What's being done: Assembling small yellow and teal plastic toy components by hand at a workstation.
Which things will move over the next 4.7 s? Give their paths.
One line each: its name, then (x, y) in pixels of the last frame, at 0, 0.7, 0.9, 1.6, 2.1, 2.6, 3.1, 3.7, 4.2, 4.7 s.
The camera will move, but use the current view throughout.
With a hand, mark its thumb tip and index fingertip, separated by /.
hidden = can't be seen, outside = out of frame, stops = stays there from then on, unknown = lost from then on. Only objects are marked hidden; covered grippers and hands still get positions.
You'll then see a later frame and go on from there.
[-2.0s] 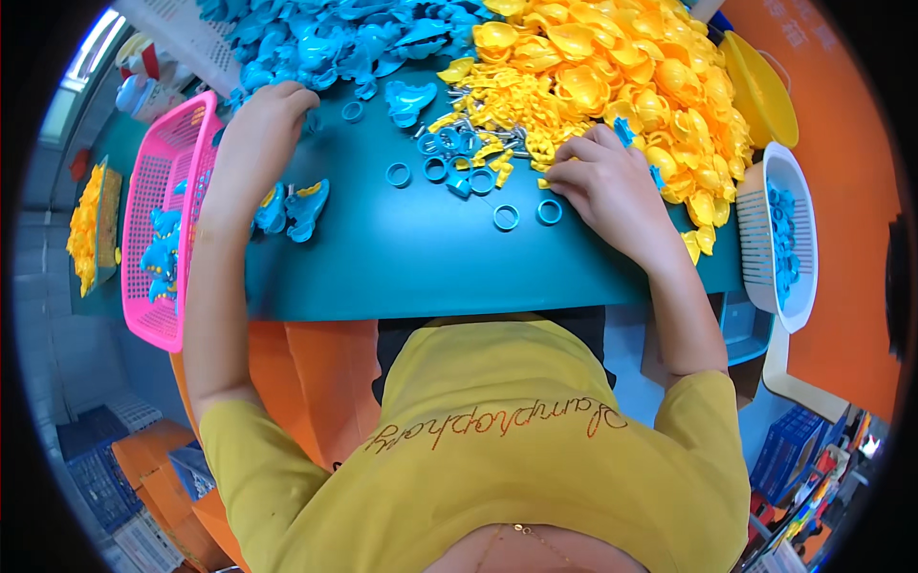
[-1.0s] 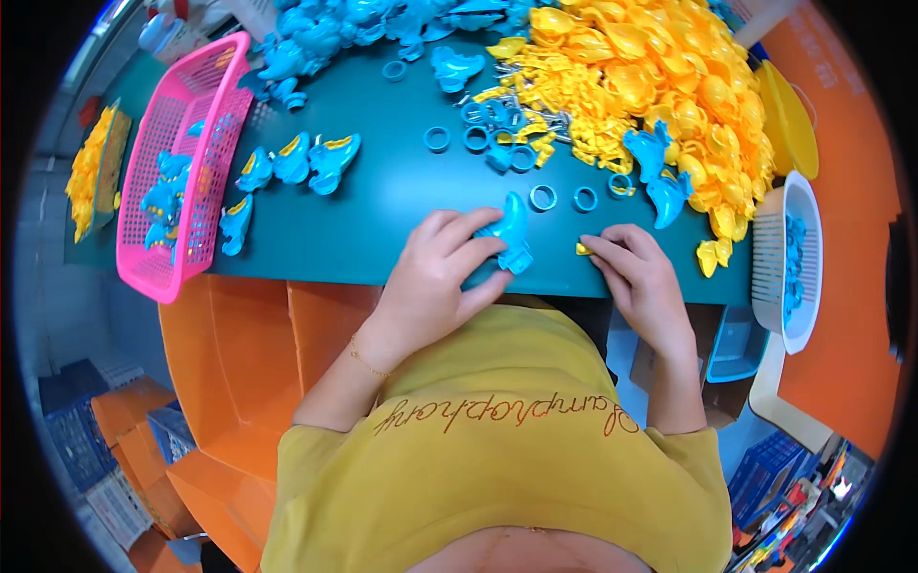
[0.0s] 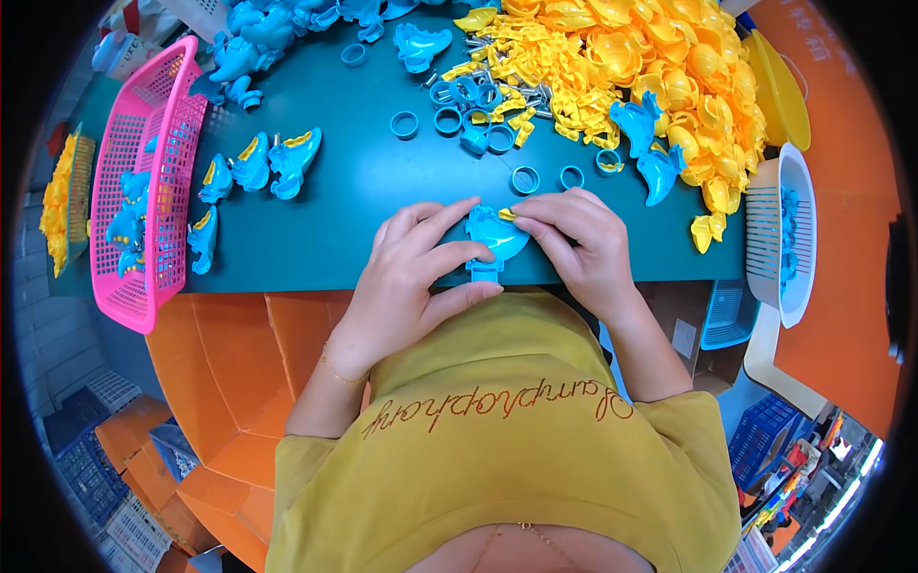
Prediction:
teal toy half shell: (493, 241) (493, 244) (499, 246) (501, 246) (501, 248) (446, 250) (241, 233) (237, 235) stops
teal toy half shell: (420, 46) (420, 46) (420, 46) (420, 46) (420, 46) (420, 46) (420, 46) (428, 40) (474, 239) (485, 256)
small yellow teeth strip: (506, 215) (503, 217) (510, 222) (517, 224) (519, 224) (456, 219) (238, 215) stops
small yellow teeth strip: hidden hidden hidden hidden hidden hidden hidden (509, 123) (530, 144) (484, 234)
small metal pin: hidden hidden (545, 116) (509, 213) (493, 216) (427, 206) (215, 218) hidden hidden (218, 222)
left hand: (491, 295)/(482, 262) (490, 290)/(480, 206) (497, 292)/(481, 208) (491, 294)/(481, 195) (493, 293)/(481, 191) (445, 295)/(438, 227) (254, 255)/(211, 227) (397, 80)/(414, 61) (467, 297)/(472, 272) (484, 315)/(489, 292)
right hand: (522, 226)/(520, 213) (526, 240)/(513, 221) (559, 137)/(557, 126) (520, 214)/(515, 206) (508, 214)/(500, 206) (516, 178)/(508, 165) (569, 110)/(568, 101) (540, 138)/(530, 127) (553, 160)/(541, 143) (501, 242)/(492, 230)

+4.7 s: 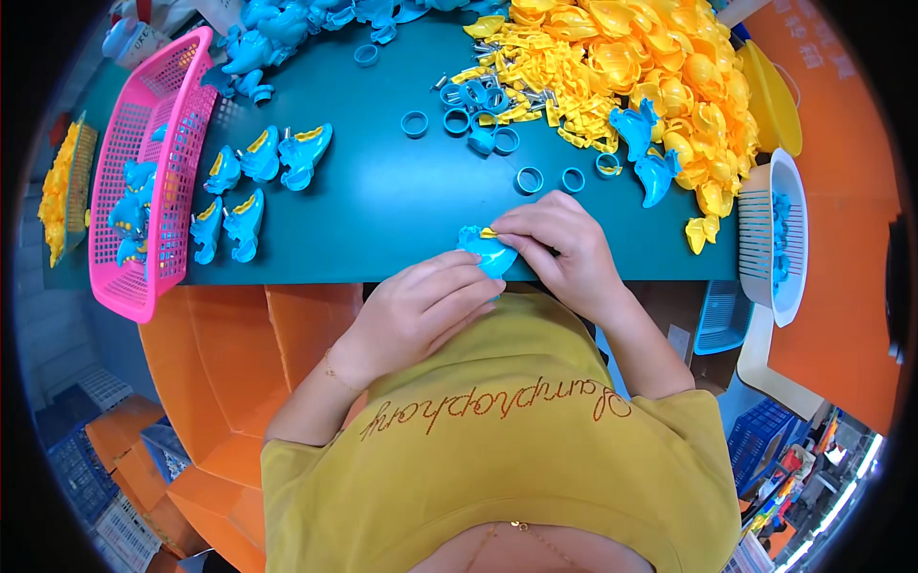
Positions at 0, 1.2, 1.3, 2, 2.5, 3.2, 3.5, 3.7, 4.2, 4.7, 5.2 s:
teal toy half shell: (489, 252) (494, 249) (493, 249) (493, 249) (490, 248) (317, 220) stops
teal toy half shell: hidden hidden hidden hidden hidden hidden hidden hidden (367, 52) (498, 256) (502, 255)
small yellow teeth strip: (488, 232) (506, 225) (506, 225) (507, 225) (505, 226) (315, 199) (328, 194) stops
small yellow teeth strip: hidden hidden hidden hidden hidden hidden hidden hidden (566, 229) (506, 236) (508, 237)
small metal pin: hidden hidden hidden (502, 210) (482, 213) (292, 201) (294, 200) (297, 198) (302, 194) stops
left hand: (487, 311)/(493, 287) (486, 296)/(482, 212) (485, 296)/(482, 212) (478, 298)/(475, 198) (482, 296)/(471, 191) (326, 264)/(294, 217) (315, 249)/(287, 201) (349, 64)/(338, 43) (397, 54)/(375, 45) (492, 297)/(508, 274) (497, 299)/(522, 274)
right hand: (504, 240)/(496, 228) (516, 71)/(510, 57) (472, 69)/(462, 58) (512, 214)/(504, 205) (488, 212)/(479, 204) (529, 115)/(526, 100) (535, 114)/(531, 97) (572, 133)/(565, 102) (568, 244)/(575, 231) (515, 248)/(513, 236) (520, 247)/(516, 231)

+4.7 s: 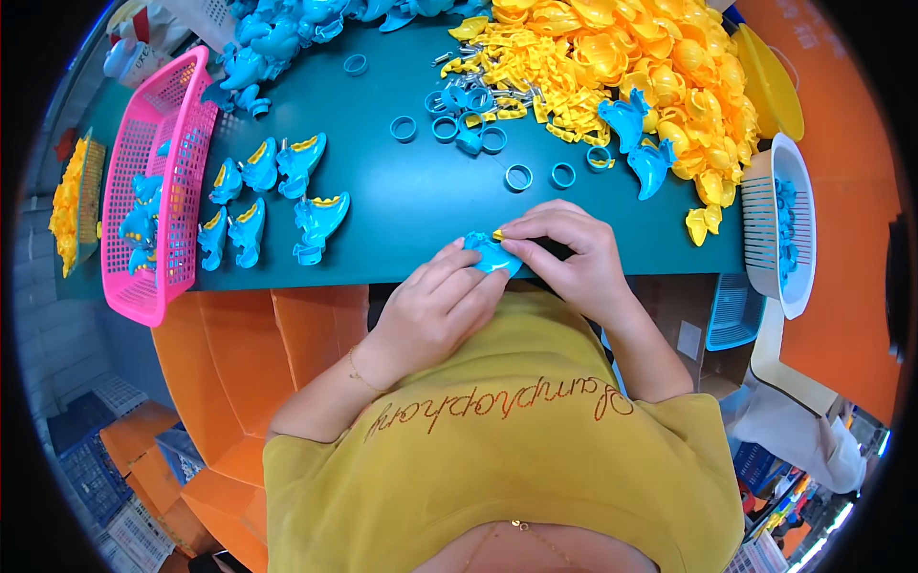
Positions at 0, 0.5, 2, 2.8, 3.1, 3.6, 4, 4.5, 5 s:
teal toy half shell: (492, 255) (496, 254) (487, 266) (491, 242) (490, 252) (490, 254) (483, 261) (356, 221) (335, 214)
small yellow teeth strip: (499, 235) (502, 236) (495, 238) (507, 218) (508, 230) (510, 236) (444, 216) (361, 194) (342, 191)
small metal pin: hidden hidden hidden (490, 107) (510, 155) (489, 216) (482, 225) (337, 189) (321, 185)
left hand: (489, 296)/(502, 272) (494, 298)/(515, 272) (504, 311)/(481, 233) (502, 284)/(473, 206) (500, 302)/(481, 218) (496, 307)/(482, 223) (500, 307)/(485, 219) (375, 258)/(339, 197) (317, 115)/(307, 74)
right hand: (508, 246)/(506, 234) (514, 245)/(509, 229) (536, 274)/(503, 242) (505, 107)/(497, 97) (524, 162)/(510, 139) (517, 229)/(496, 219) (515, 251)/(489, 234) (552, 135)/(543, 122) (532, 133)/(523, 121)

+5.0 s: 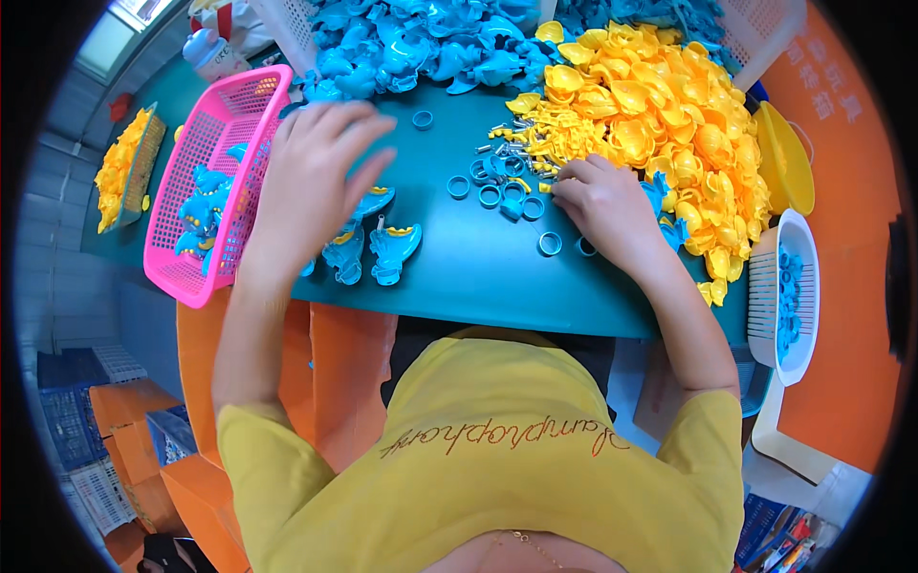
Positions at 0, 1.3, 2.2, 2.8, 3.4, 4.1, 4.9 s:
teal toy half shell: hidden (505, 285) (522, 300) (523, 304) (526, 306) (533, 302) (531, 295)
small yellow teeth strip: (545, 186) (551, 198) (544, 264) (532, 279) (540, 285) (550, 286) (542, 275)
left hand: (386, 160)/(384, 122) (495, 259)/(507, 247) (507, 329)/(512, 265) (499, 336)/(519, 269) (518, 346)/(516, 272) (525, 345)/(538, 262) (534, 337)/(523, 263)
right hand: (565, 204)/(558, 193) (570, 205)/(557, 193) (558, 281)/(551, 266) (548, 290)/(541, 277) (566, 276)/(548, 257) (526, 184)/(524, 171) (555, 177)/(552, 166)

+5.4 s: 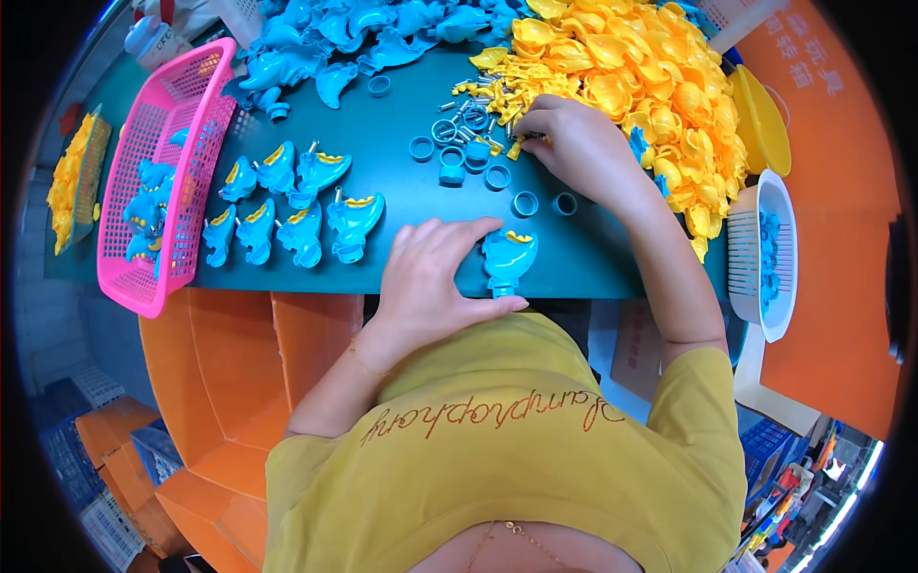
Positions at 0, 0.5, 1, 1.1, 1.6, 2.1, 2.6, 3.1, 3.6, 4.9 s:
yellow oval belly piece: hidden hidden hidden hidden hidden hidden hidden hidden (591, 226) (509, 259)
small metal pin: hidden (529, 121) (505, 225) (504, 226) (487, 237) hidden hidden hidden hidden hidden
right hand: (528, 143)/(522, 134) (539, 134)/(531, 121) (527, 237)/(511, 227) (530, 238)/(511, 228) (499, 254)/(496, 242) (534, 213)/(533, 196) (582, 87)/(601, 82) (601, 92)/(599, 80) (600, 243)/(596, 228) (516, 279)/(520, 268)

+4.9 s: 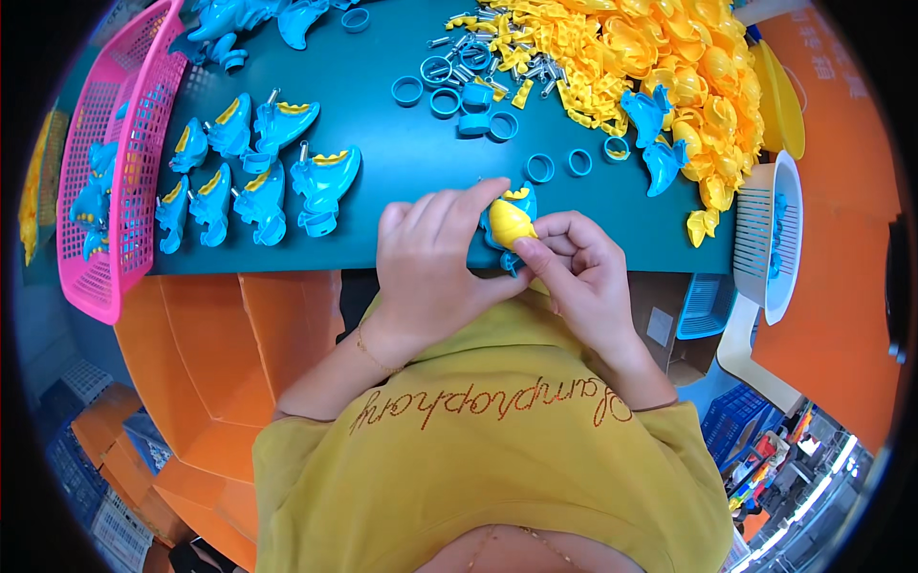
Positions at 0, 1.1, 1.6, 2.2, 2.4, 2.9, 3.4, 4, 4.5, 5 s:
teal toy half shell: (514, 229) (516, 217) (506, 224) (507, 228) (506, 229) (508, 242) (510, 239) (515, 244) (525, 300) (526, 239)
teal toy cover shell: (647, 113) (647, 113) (647, 113) (602, 223) (598, 220) (516, 231) (517, 227) (530, 217) (536, 258) (537, 219)
yellow oval belly piece: (511, 223) (492, 228) (486, 229) (488, 232) (486, 231) (492, 232) (496, 229) (511, 228) (523, 279) (517, 233)
small metal pin: hidden hidden hidden hidden hidden hidden hidden hidden (463, 275) (499, 186)
left hand: (517, 260)/(506, 186) (496, 273)/(502, 185) (494, 275)/(495, 184) (493, 277)/(498, 184) (492, 278)/(498, 184) (487, 280)/(501, 179) (498, 273)/(502, 176) (512, 283)/(493, 181) (511, 327)/(520, 247) (526, 281)/(522, 182)
right hand: (520, 247)/(523, 234) (489, 257)/(503, 242) (651, 156)/(659, 143) (619, 218)/(607, 194) (600, 238)/(617, 196) (519, 290)/(525, 211) (526, 279)/(524, 204) (503, 275)/(540, 200) (524, 334)/(538, 238) (512, 271)/(558, 233)

